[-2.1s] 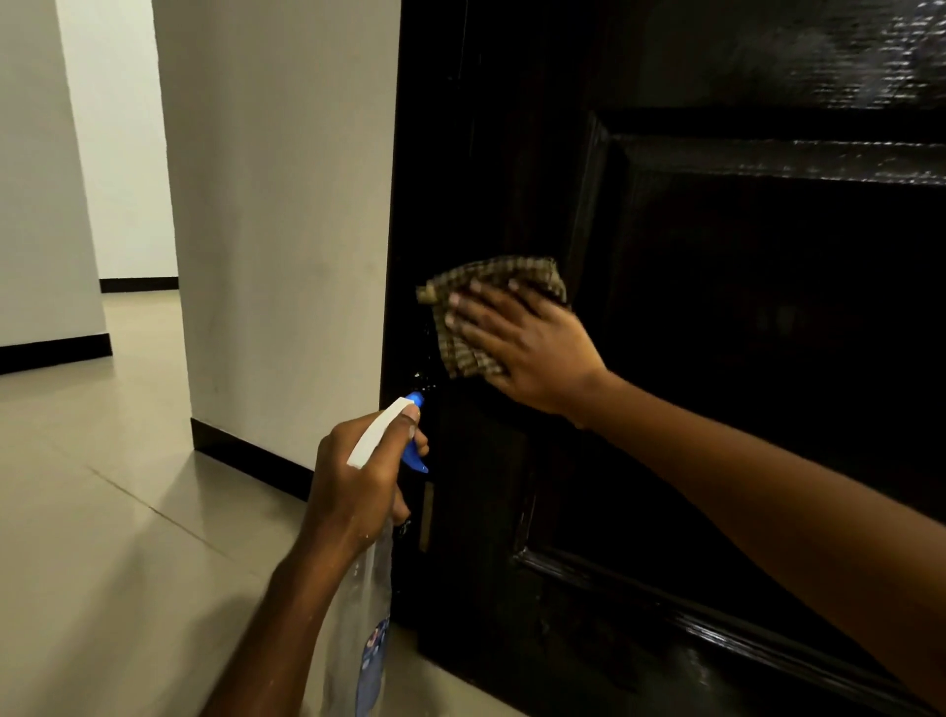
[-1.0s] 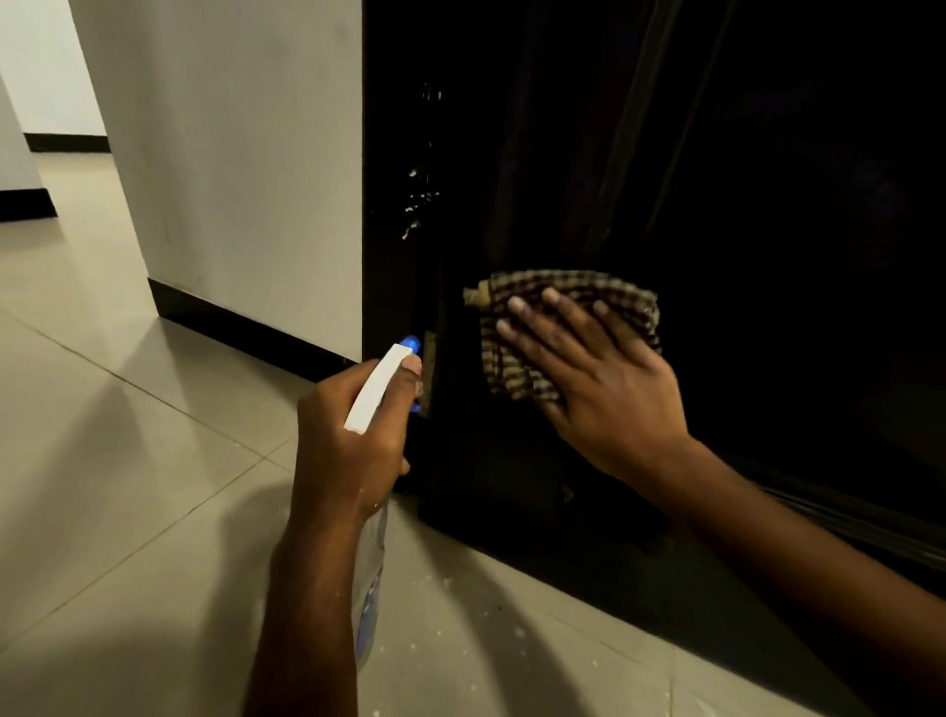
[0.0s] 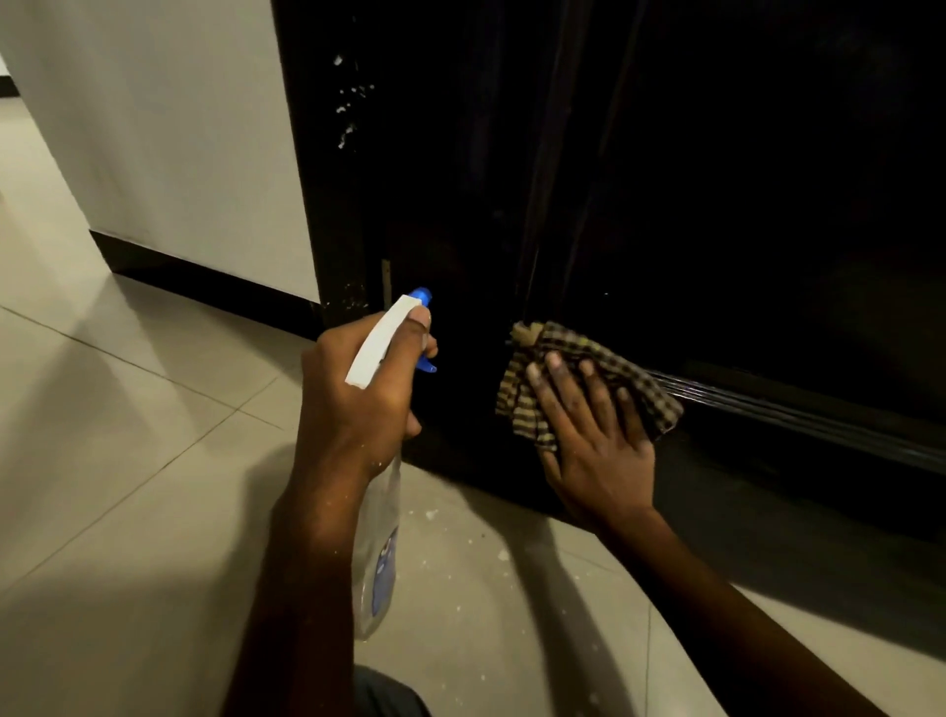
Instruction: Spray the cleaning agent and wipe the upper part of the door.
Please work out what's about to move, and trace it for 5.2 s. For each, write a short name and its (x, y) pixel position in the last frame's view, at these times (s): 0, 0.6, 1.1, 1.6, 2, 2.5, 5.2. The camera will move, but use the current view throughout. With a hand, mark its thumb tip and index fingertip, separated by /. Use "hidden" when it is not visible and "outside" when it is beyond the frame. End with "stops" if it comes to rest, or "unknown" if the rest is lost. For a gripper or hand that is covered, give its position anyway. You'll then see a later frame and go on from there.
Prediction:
clear spray bottle with blue trigger: (380, 488) (346, 484) (355, 494) (421, 510) (503, 527) (562, 547) outside
checkered cloth: (579, 381) (477, 363) (435, 449) (668, 543) (587, 473) (687, 544) outside
left hand: (416, 315)/(429, 326) (350, 311)/(366, 320) (366, 316)/(384, 326) (458, 322)/(479, 351) (549, 342)/(564, 382) (631, 368)/(641, 405) outside
right hand: (545, 427)/(544, 363) (462, 414)/(449, 352) (445, 481)/(417, 453) (680, 589)/(646, 541) (610, 502)/(567, 460) (717, 583)/(661, 524) outside

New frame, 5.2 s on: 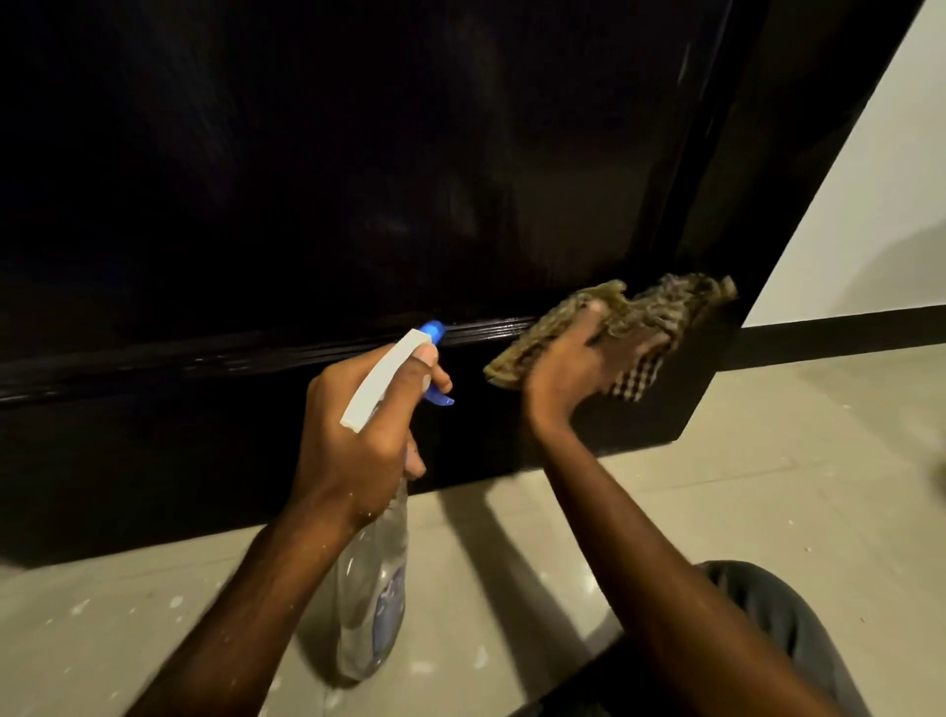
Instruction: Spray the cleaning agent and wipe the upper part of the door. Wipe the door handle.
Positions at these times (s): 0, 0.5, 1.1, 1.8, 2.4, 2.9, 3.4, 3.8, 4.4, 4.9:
clear spray bottle with blue trigger: (378, 529) (291, 497) (93, 399) (25, 272) (155, 241) (281, 526) (617, 472) (803, 428) outside hidden
checkered cloth: (621, 328) (454, 140) (428, 77) outside (659, 56) (677, 361) outside outside outside hidden
left hand: (415, 348)/(443, 385) (283, 235)/(350, 302) outside/(193, 88) outside outside outside/(437, 51) unknown
right hand: (607, 311)/(658, 338) (417, 227)/(409, 128) (416, 174)/(366, 57) (476, 61)/outside (619, 92)/outside (716, 312)/(727, 344) outside outside outside unknown

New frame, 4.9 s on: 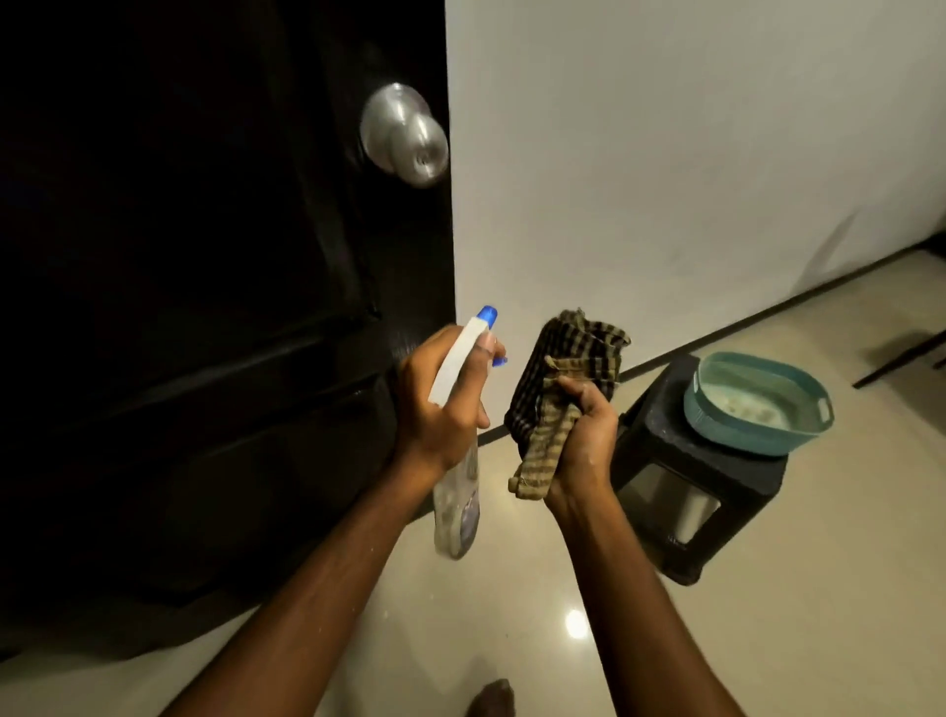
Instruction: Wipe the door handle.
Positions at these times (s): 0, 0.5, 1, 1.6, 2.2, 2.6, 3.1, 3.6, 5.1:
clear spray bottle with blue trigger: (460, 470) (378, 461) (340, 351) (266, 309) (216, 232) (206, 196) (177, 157) (171, 146) (172, 138)
checkered cloth: (562, 392) (567, 277) (535, 135) (524, 119) (395, 145) (409, 151) (384, 145) (432, 178) (410, 145)
left hand: (477, 337)/(500, 353) (420, 259)/(440, 287) (370, 173)/(389, 212) (356, 149)/(360, 213) (224, 51)/(268, 106) (206, 1)/(259, 63) outside/(229, 2) stops
right hand: (554, 386)/(541, 378) (562, 265)/(546, 261) (533, 115)/(514, 122) (527, 98)/(519, 100) (376, 170)/(399, 142) (370, 197)/(384, 165) (348, 167)/(369, 145) (451, 145)/(433, 139) (372, 189)/(388, 165)

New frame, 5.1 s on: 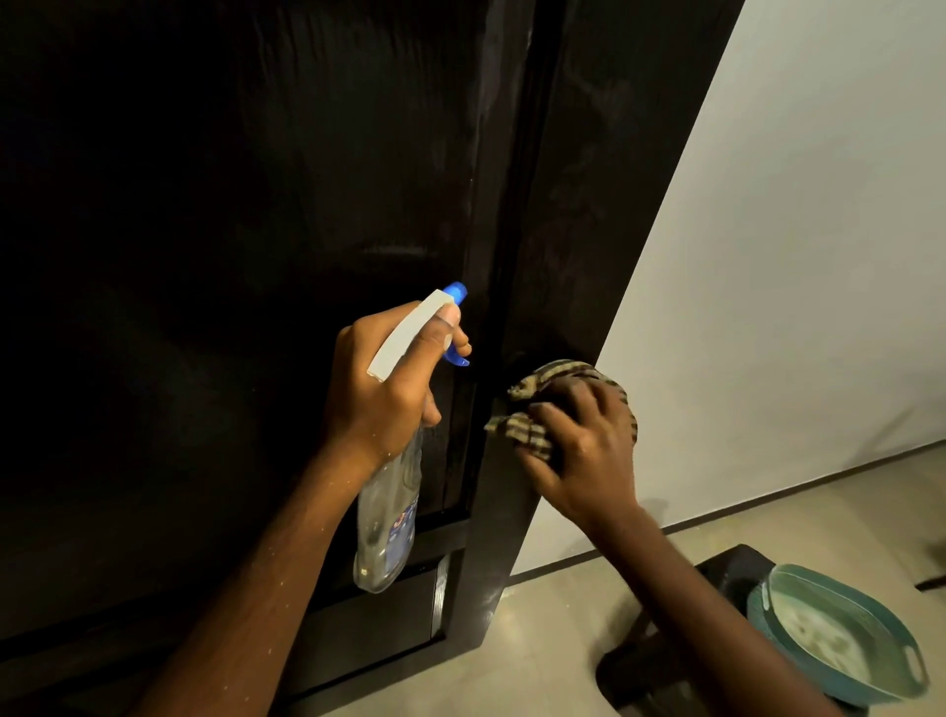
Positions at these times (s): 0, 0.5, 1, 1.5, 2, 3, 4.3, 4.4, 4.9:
checkered cloth: (556, 399) (568, 400) (569, 428) (538, 410) (554, 404) (541, 406) (604, 478) (605, 421) (582, 440)
right hand: (515, 439)/(527, 406) (564, 388)/(559, 386) (597, 391)/(577, 392) (499, 429)/(526, 419) (516, 425)/(521, 409) (515, 417)/(537, 397) (638, 440)/(603, 434) (607, 403)/(595, 385) (601, 401)/(579, 396)

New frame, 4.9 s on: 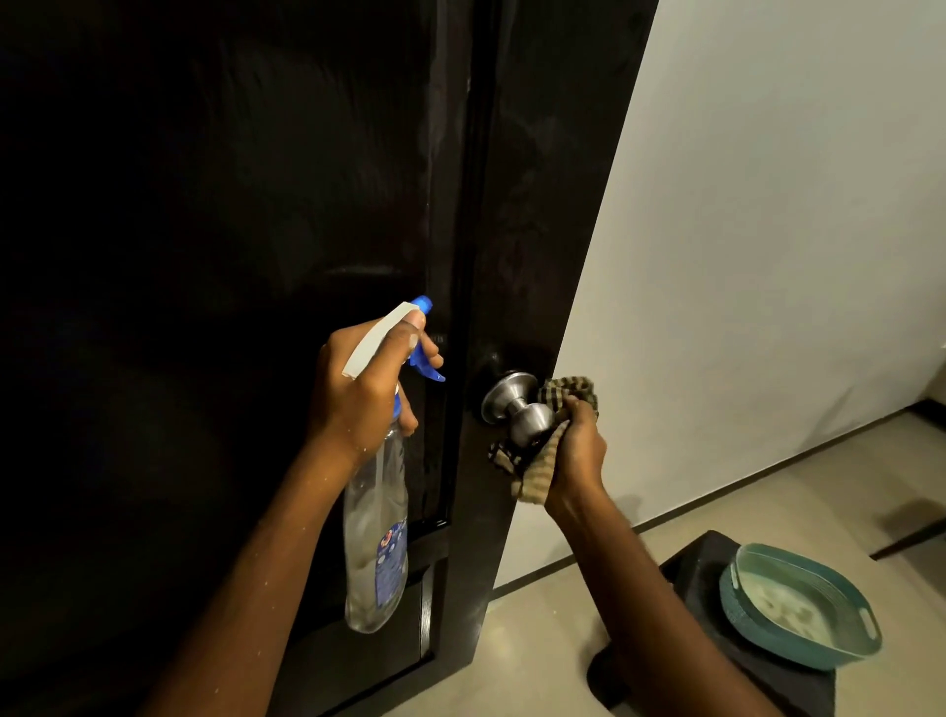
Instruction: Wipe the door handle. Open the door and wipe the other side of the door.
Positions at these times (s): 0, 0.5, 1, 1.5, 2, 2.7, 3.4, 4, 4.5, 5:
clear spray bottle with blue trigger: (377, 485) (378, 493) (373, 508) (346, 549) (378, 549) (481, 580) outside hidden hidden hidden
checkered cloth: (550, 438) (527, 393) (517, 420) (537, 435) (554, 475) (549, 453) (573, 372) (761, 697) outside hidden
black panelled door: (259, 310) (259, 310) (259, 310) (259, 310) (259, 310) (259, 310) (264, 417) outside hidden hidden
left hand: (410, 317)/(433, 357) (408, 317)/(432, 359) (404, 323)/(428, 365) (383, 357)/(410, 397) (393, 353)/(417, 391) (471, 378)/(486, 416) (506, 479)/(517, 501) unknown
right hand: (564, 400)/(544, 397) (535, 384)/(529, 388) (467, 459)/(484, 434) (554, 407)/(530, 398) (563, 441)/(594, 459) (563, 421)/(545, 420) (572, 330)/(549, 329) (752, 623)/(725, 651) outside unknown

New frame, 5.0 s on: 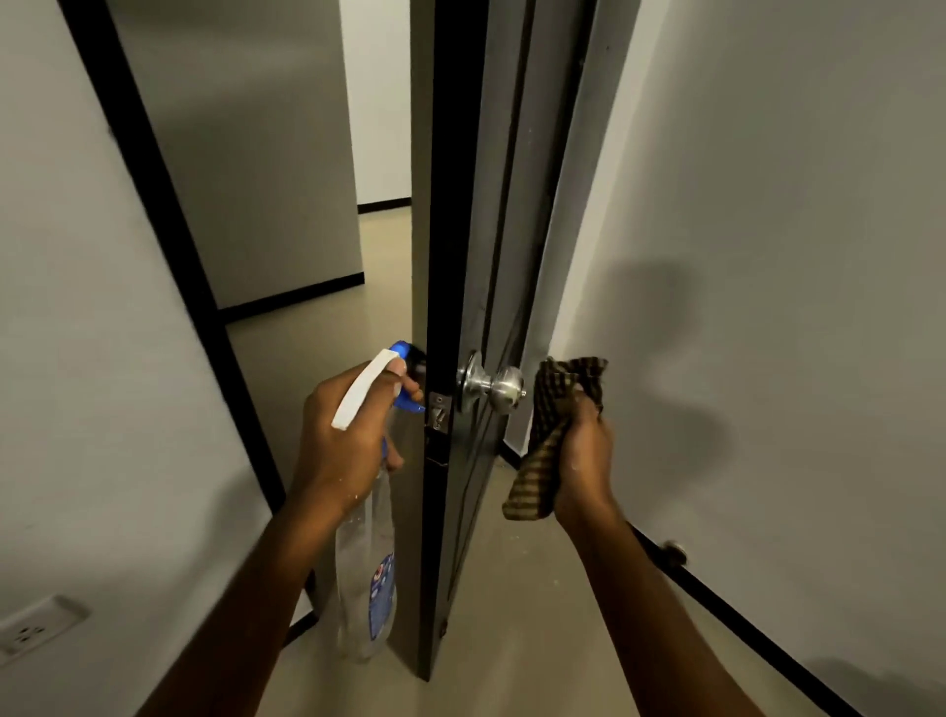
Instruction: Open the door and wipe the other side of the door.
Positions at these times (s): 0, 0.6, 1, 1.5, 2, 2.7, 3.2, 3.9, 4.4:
clear spray bottle with blue trigger: (367, 520) (215, 413) (210, 383) (279, 326) (271, 211) outside outside outside outside
checkered cloth: (553, 429) (362, 355) (306, 319) (322, 264) (347, 86) outside outside outside outside
black panelled door: (488, 266) (408, 197) (395, 168) outside stops
left hand: (386, 363)/(414, 386) (234, 294)/(254, 300) (211, 271)/(224, 279) (272, 214)/(244, 242) (232, 58)/(258, 91) outside outside outside outside
right hand: (573, 395)/(555, 390) (376, 334)/(363, 327) (309, 294)/(301, 295) (339, 226)/(310, 240) (351, 63)/(330, 57) outside outside outside outside

